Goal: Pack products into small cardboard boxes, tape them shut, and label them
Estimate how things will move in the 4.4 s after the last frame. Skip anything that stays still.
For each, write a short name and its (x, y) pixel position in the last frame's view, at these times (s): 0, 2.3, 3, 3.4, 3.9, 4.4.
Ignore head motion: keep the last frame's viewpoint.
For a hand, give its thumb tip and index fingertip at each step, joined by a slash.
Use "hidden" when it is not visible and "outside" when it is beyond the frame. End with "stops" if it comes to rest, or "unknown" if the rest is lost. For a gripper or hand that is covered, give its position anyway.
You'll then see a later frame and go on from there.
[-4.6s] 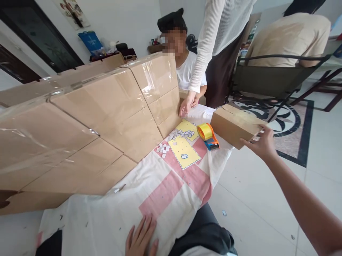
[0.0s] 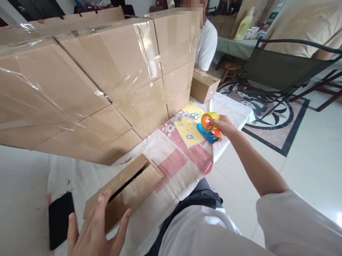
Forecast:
tape dispenser with yellow roll: (211, 127) (210, 201) (205, 186) (210, 125) (202, 126) (202, 126)
left hand: (127, 213)/(106, 194) (194, 215)/(200, 223) (199, 184)/(183, 165) (165, 193)/(163, 185) (147, 216)/(147, 207) (107, 217)/(104, 202)
right hand: (208, 121)/(209, 121) (215, 171)/(221, 194) (220, 180)/(207, 170) (210, 122)/(216, 119) (124, 211)/(123, 215) (109, 198)/(117, 204)

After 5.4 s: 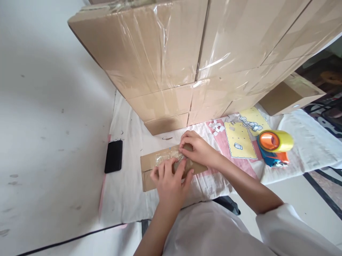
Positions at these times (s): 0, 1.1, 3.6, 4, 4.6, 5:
small cardboard box with flaps: (171, 167) (173, 161) (180, 179) (172, 178) (170, 165) (172, 165)
strip of clear tape: (168, 158) (179, 163) (183, 180) (185, 173) (180, 158) (182, 159)
left hand: (189, 167)/(186, 161) (167, 167)/(171, 166) unknown
right hand: (181, 149)/(181, 151) (187, 140)/(184, 141) (188, 191)/(188, 177) (190, 168)/(192, 164) (178, 149)/(179, 148) (179, 146)/(178, 146)

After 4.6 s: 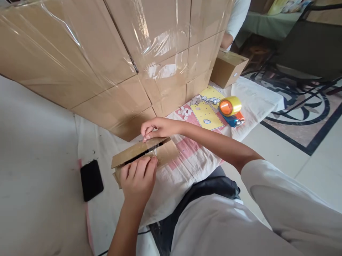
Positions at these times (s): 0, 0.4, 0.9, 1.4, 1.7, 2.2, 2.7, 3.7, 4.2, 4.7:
small cardboard box with flaps: (144, 158) (147, 156) (148, 153) (147, 154) (148, 152) (148, 153) (148, 154) (149, 157) (150, 152) (150, 152)
small blue-printed sticker: (207, 122) (207, 122) (207, 122) (207, 122) (207, 122) (206, 122) (205, 121) (210, 119) (205, 129) (202, 138)
left hand: (156, 160)/(156, 160) (155, 158)/(156, 157) (149, 160)/(152, 157) (157, 162)/(162, 161) (163, 163)/(166, 155) (161, 162)/(167, 154) (165, 159)/(169, 151) (167, 158)/(168, 151) (207, 142)/(211, 138) (200, 146)/(200, 136)
right hand: (146, 140)/(147, 139) (146, 137)/(146, 137) (147, 135)/(145, 137) (151, 134)/(142, 137) (164, 120)/(159, 122) (209, 123)/(206, 121) (207, 123)/(204, 120) (211, 118)/(211, 120) (210, 125)/(209, 131) (202, 138)/(201, 139)

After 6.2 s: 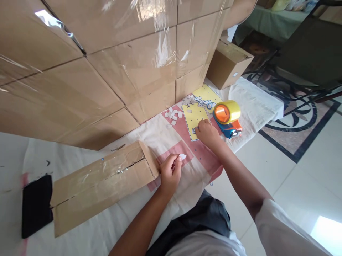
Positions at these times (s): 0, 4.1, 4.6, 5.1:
green and white packet: hidden outside (31, 139) (60, 186)
right hand: (198, 128)/(198, 127) (90, 161)/(82, 155) (8, 151)/(22, 139) (66, 191)/(80, 185)

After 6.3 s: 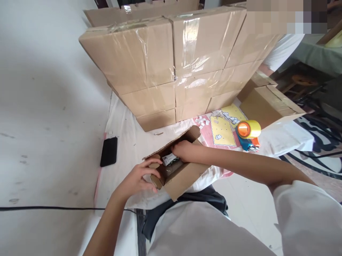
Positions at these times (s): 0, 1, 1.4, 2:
open small cardboard box: (176, 165) (171, 161) (175, 160) (177, 157)
green and white packet: (171, 161) (174, 154) stops
left hand: (161, 188)/(160, 180) (151, 155)/(146, 144) (148, 154)/(153, 151) (149, 135)/(149, 135)
right hand: (180, 155)/(174, 154) (197, 145)/(205, 129) (210, 148)/(199, 138) (198, 142)/(190, 139)

